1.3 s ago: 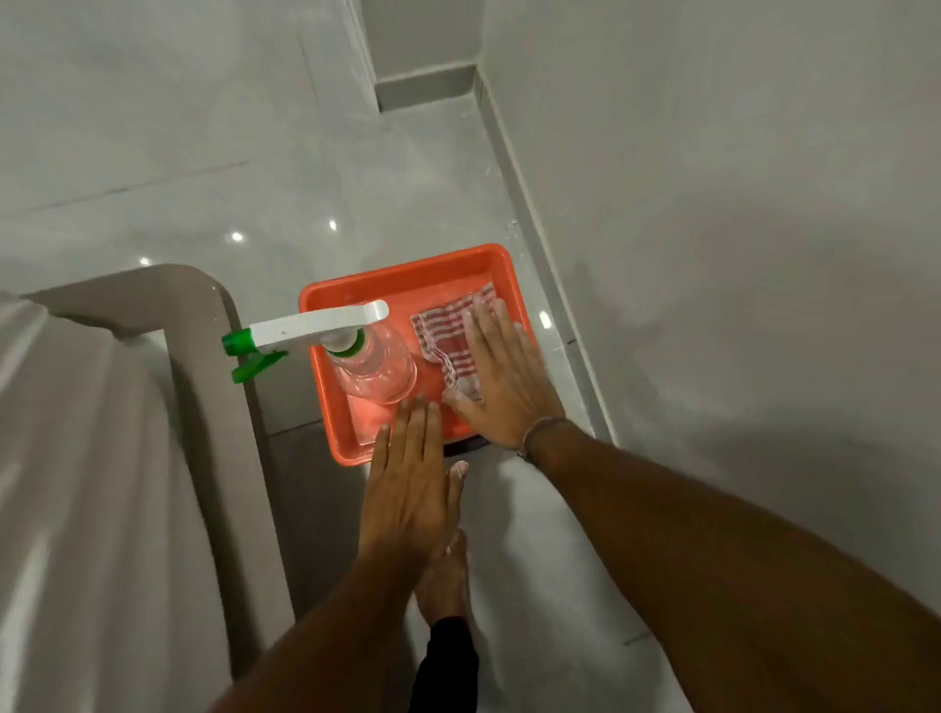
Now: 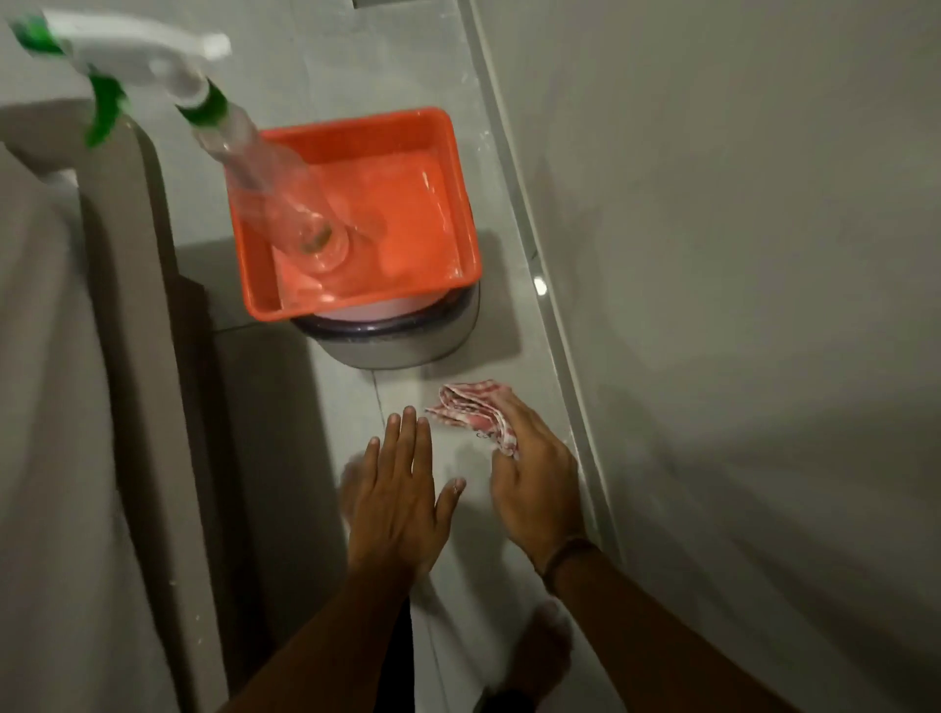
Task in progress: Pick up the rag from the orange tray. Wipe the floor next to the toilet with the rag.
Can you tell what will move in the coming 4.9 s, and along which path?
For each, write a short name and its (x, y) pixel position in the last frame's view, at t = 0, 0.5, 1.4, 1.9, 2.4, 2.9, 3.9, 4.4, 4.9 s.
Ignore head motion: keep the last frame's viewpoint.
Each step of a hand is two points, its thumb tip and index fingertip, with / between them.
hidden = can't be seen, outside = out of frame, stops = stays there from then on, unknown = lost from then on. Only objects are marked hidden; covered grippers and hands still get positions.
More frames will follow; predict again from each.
red and white striped rag: (476, 410) (517, 419) (526, 384) (557, 497) (562, 519) (540, 431) (558, 505) (526, 387) (546, 457)
left hand: (459, 475)/(421, 423) (471, 464)/(444, 424) stops
right hand: (504, 451)/(495, 401) (521, 441)/(521, 406) (516, 394)/(530, 362) (549, 507)/(563, 475) (548, 517)/(563, 486) (531, 443)/(552, 414) (543, 518)/(569, 483) (502, 410)/(538, 366) (518, 484)/(552, 437)

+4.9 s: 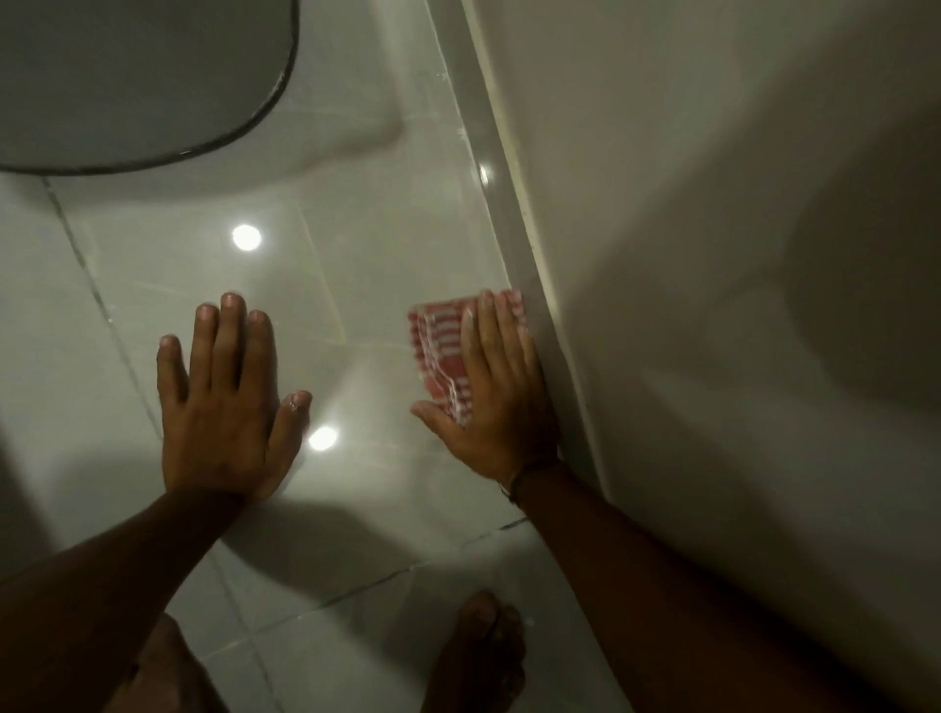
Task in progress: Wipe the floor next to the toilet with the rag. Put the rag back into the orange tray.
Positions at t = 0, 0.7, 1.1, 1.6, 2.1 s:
red and white striped rag: (468, 350) (550, 582) (527, 624) hidden hidden
left hand: (297, 389)/(247, 312) (301, 558)/(249, 471) outside unknown
right hand: (418, 405)/(478, 312) (550, 614)/(549, 556) (500, 636)/(453, 529) unknown

